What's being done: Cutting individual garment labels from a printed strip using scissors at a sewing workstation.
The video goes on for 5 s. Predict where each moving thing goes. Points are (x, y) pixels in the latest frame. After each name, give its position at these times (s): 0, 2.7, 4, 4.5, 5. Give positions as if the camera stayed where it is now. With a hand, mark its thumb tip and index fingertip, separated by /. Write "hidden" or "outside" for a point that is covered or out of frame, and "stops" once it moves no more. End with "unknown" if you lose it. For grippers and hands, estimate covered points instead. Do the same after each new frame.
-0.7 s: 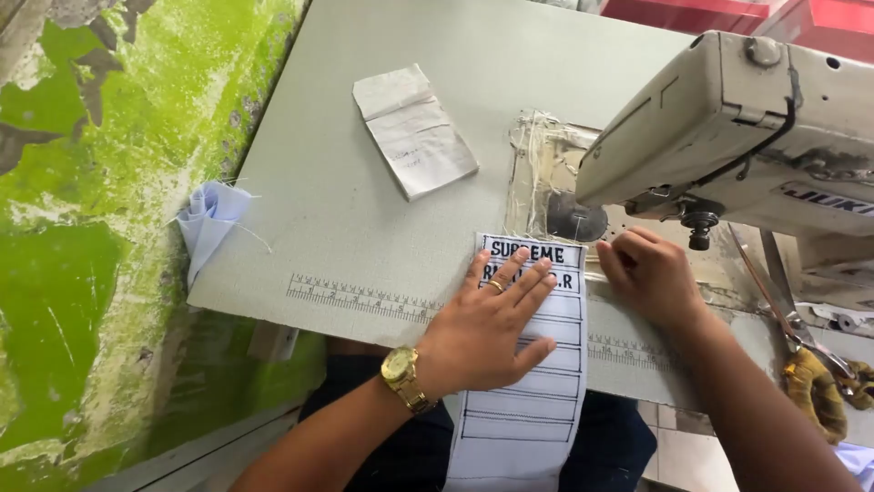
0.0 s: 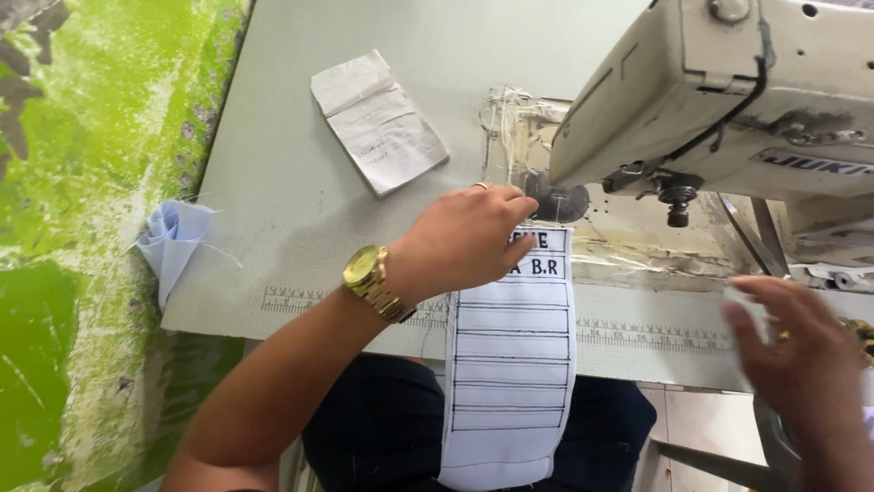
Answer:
scissors with yellow-wrapped handles: (772, 260) outside (614, 443) (603, 433) (599, 434)
white fabric strip with outlined boxes: (509, 353) (639, 359) (629, 276) (649, 273) (641, 265)
SUPREME label: (526, 241) (506, 312) (525, 296) (543, 280) (533, 281)
RATILLA B.R label: (522, 268) (532, 317) (551, 296) (566, 287) (555, 280)
left hand: (533, 237)/(512, 236) (521, 365)/(534, 395) (519, 345)/(543, 333) (554, 306)/(526, 322) (541, 310)/(515, 240)
right hand: (729, 309)/(733, 284) outside outside outside/(583, 468) outside/(565, 478)

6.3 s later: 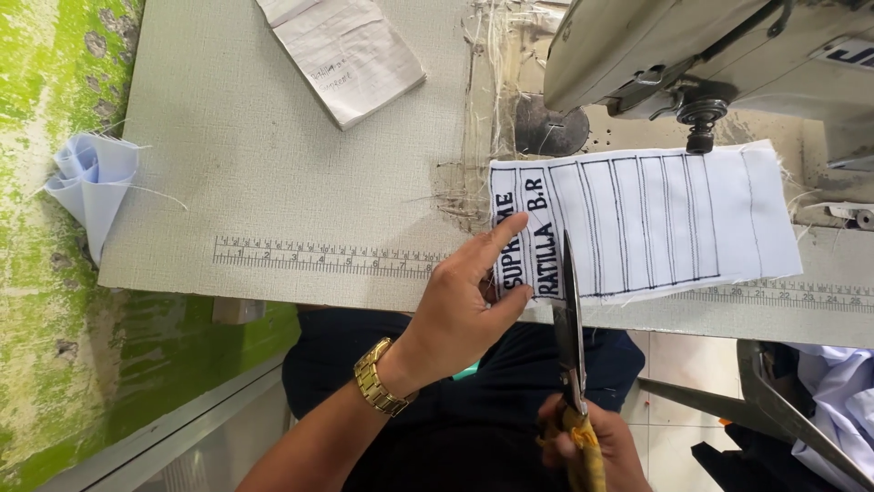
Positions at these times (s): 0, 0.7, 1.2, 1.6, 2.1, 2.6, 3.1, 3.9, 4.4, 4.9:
scissors with yellow-wrapped handles: (574, 383) (564, 378) (567, 350) (570, 329) (660, 342) (606, 411) (602, 324) (732, 299) (546, 372) (541, 351)
white fabric strip with outlined boxes: (642, 224) (644, 222) (637, 221) (650, 226) (720, 255) (731, 268) stops
SUPREME label: (508, 242) (506, 248) (505, 255) (509, 261) (471, 226) (483, 263) (433, 284) (525, 299) (451, 209) (450, 224)
RATILLA B.R label: (542, 238) (539, 251) (538, 254) (545, 259) (480, 264) (506, 290) (460, 307) (527, 341) (455, 251) (454, 262)
left hand: (527, 288)/(520, 213) (528, 276)/(513, 192) (530, 280)/(517, 199) (531, 288)/(523, 207) (474, 242)/(476, 181) (464, 313)/(491, 296) (418, 309)/(443, 301) (557, 396)/(555, 334) (498, 231)/(500, 220) (498, 245)/(505, 234)
right hand: (555, 434)/(542, 418) (541, 424)/(536, 413) (542, 401)/(537, 390) (549, 377)/(537, 362) (646, 401)/(624, 386) (604, 470)/(588, 457) (594, 380)/(561, 377) (598, 329)/(623, 323) (529, 428)/(513, 382) (519, 395)/(510, 364)

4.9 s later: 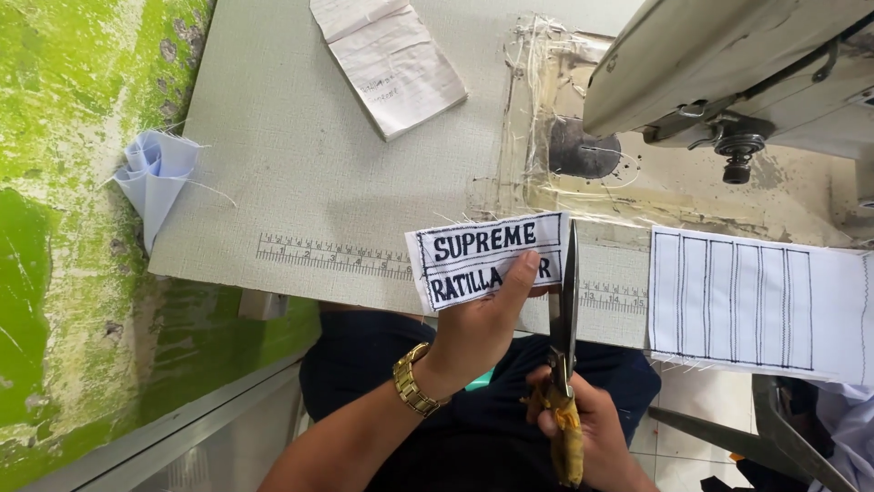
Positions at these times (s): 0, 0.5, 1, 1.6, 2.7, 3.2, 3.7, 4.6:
scissors with yellow-wrapped handles: (561, 372) (562, 371) (569, 370) (577, 366) (596, 412) (592, 409) (591, 405) (586, 392)
SUPREME label: (486, 242) (487, 245) (494, 259) (504, 274) (514, 247) (516, 250) (524, 256) (552, 294)
RATILLA B.R label: (489, 279) (489, 282) (499, 297) (506, 311) (479, 261) (480, 262) (488, 266) (518, 302)
left hand: (533, 266)/(538, 255) (535, 269)/(541, 257) (544, 283)/(553, 275) (547, 320)/(556, 284) (530, 304)/(522, 303) (531, 307)/(517, 303) (539, 312)/(522, 302) (547, 275)/(504, 304)
right hand: (538, 414)/(529, 382) (532, 410)/(538, 401) (539, 404)/(542, 386) (548, 401)/(549, 385) (582, 457)/(569, 435) (574, 447)/(569, 435) (571, 447)/(575, 436) (562, 434)/(566, 414)

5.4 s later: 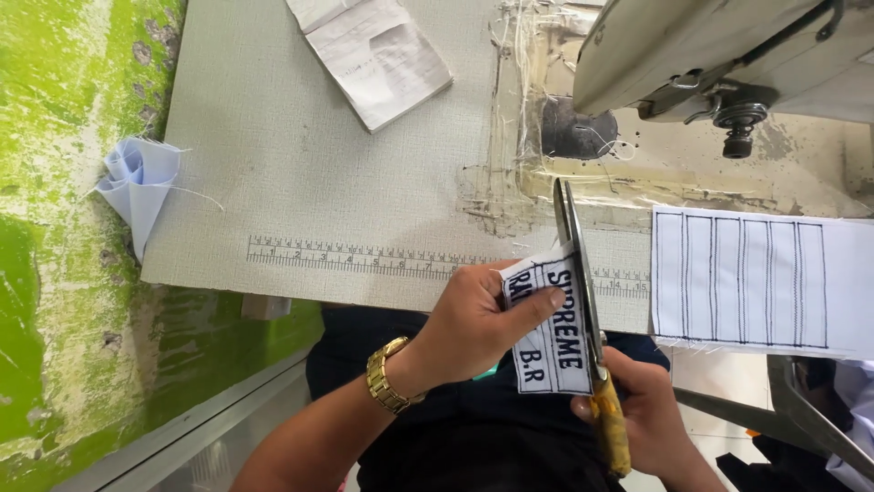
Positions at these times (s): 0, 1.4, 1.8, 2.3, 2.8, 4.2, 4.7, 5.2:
scissors with yellow-wrapped handles: (597, 348) (561, 362) (561, 352) (561, 353) (553, 359) (568, 333) (650, 388) (606, 352)
SUPREME label: (564, 321) (519, 196) (541, 207) (533, 205) (525, 222) (537, 224) (520, 217) (520, 217)
RATILLA B.R label: (527, 328) (485, 206) (504, 221) (499, 219) (489, 238) (514, 274) (461, 304) (462, 328)
left hand: (556, 300)/(518, 330) (502, 250)/(477, 278) (515, 267)/(493, 293) (511, 268)/(503, 285) (497, 248)/(487, 203) (521, 292)/(500, 200) (489, 271)/(513, 295) (497, 292)/(515, 315)
right hand: (567, 398)/(562, 380) (551, 411)/(534, 377) (548, 403)/(535, 363) (547, 406)/(543, 377) (539, 414)/(539, 386) (554, 386)/(551, 373) (674, 443)/(645, 377) (633, 416)/(611, 344)

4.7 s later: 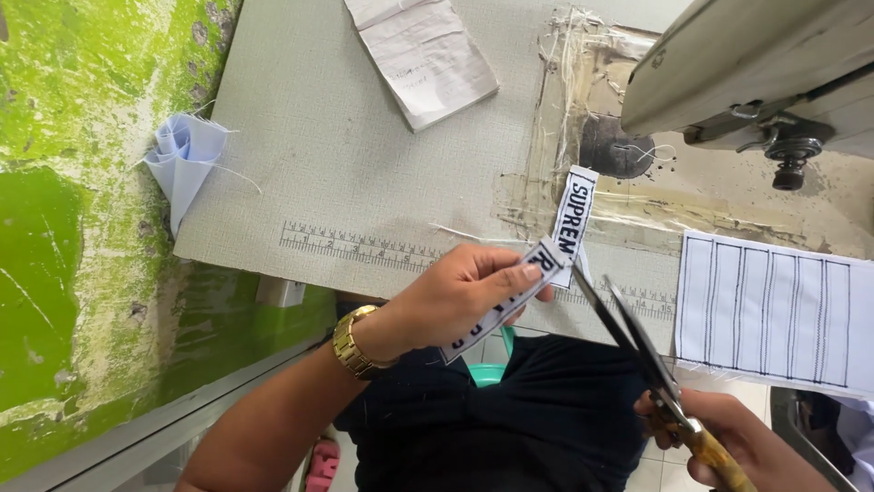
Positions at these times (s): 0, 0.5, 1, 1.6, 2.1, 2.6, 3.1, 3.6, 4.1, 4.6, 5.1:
scissors with yellow-wrapped handles: (672, 407) (634, 366) (641, 379) (667, 373) (784, 232) stops
SUPREME label: (574, 221) (574, 221) (574, 221) (574, 221) (574, 221) (552, 249) (655, 208) stops
RATILLA B.R label: (503, 303) (504, 327) (506, 331) (510, 346) (514, 235) (462, 204) (473, 193) (601, 223) (598, 223) (596, 256) (601, 252)
left hand: (535, 273)/(554, 299) (542, 294)/(556, 319) (539, 300)/(549, 320) (544, 321)/(573, 332) (521, 202)/(517, 189) (463, 175)/(458, 179) (464, 180)/(462, 177) (517, 406)/(525, 364) (519, 242)/(503, 295) (547, 272)/(532, 181) (555, 231)/(520, 274)
right hand: (692, 464)/(666, 397) (655, 433)/(638, 359) (635, 436)/(626, 423) (669, 442)/(656, 417) (784, 283)/(806, 254) (562, 301)/(531, 266) (596, 284)/(612, 201) (604, 232)/(600, 227) (602, 235)/(599, 248) (608, 266)/(606, 271) (677, 256)/(675, 284)

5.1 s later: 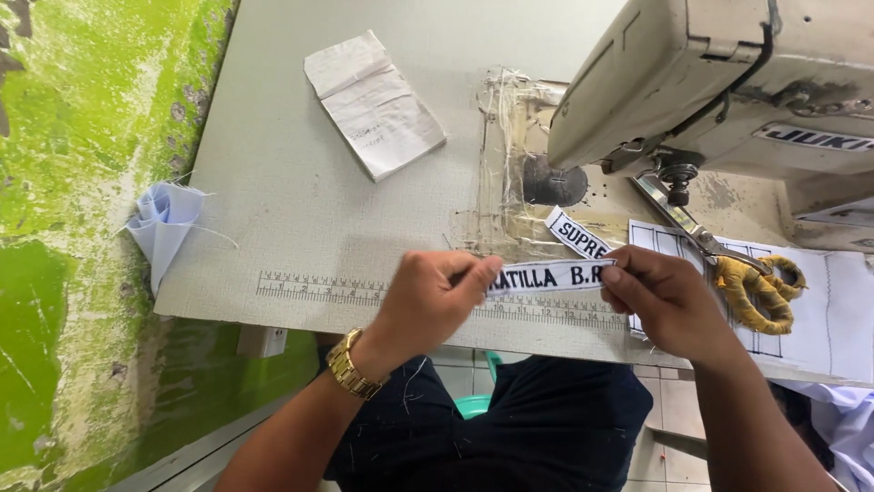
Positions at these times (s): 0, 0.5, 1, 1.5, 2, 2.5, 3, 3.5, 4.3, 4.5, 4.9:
scissors with yellow-wrapped handles: (706, 243) (706, 243) (705, 246) (707, 259) (732, 287) (563, 372) (549, 363) (555, 369) stops
SUPREME label: (584, 241) (584, 241) (620, 266) (573, 265) (515, 250) (499, 235) (487, 235) (490, 234) (483, 243) (491, 257) (496, 275)
RATILLA B.R label: (549, 277) (494, 264) (456, 245) stops
left hand: (493, 263)/(469, 304) (502, 259)/(492, 283) (581, 252)/(587, 252) (557, 281)/(565, 272) (523, 290)/(528, 250) (518, 290)/(500, 222) (509, 294)/(487, 225) (512, 292)/(491, 224) (499, 279)/(483, 222) (508, 292)/(483, 229) (514, 306)/(488, 243)
right hand: (605, 275)/(609, 300) (656, 240)/(665, 222) (752, 299)/(740, 257) (724, 347)/(749, 308) (740, 345)/(742, 339) (559, 442)/(557, 431) (559, 440)/(541, 419) (554, 446)/(558, 431) (543, 447)/(561, 432) (535, 439)/(557, 425) (532, 439)/(557, 423)

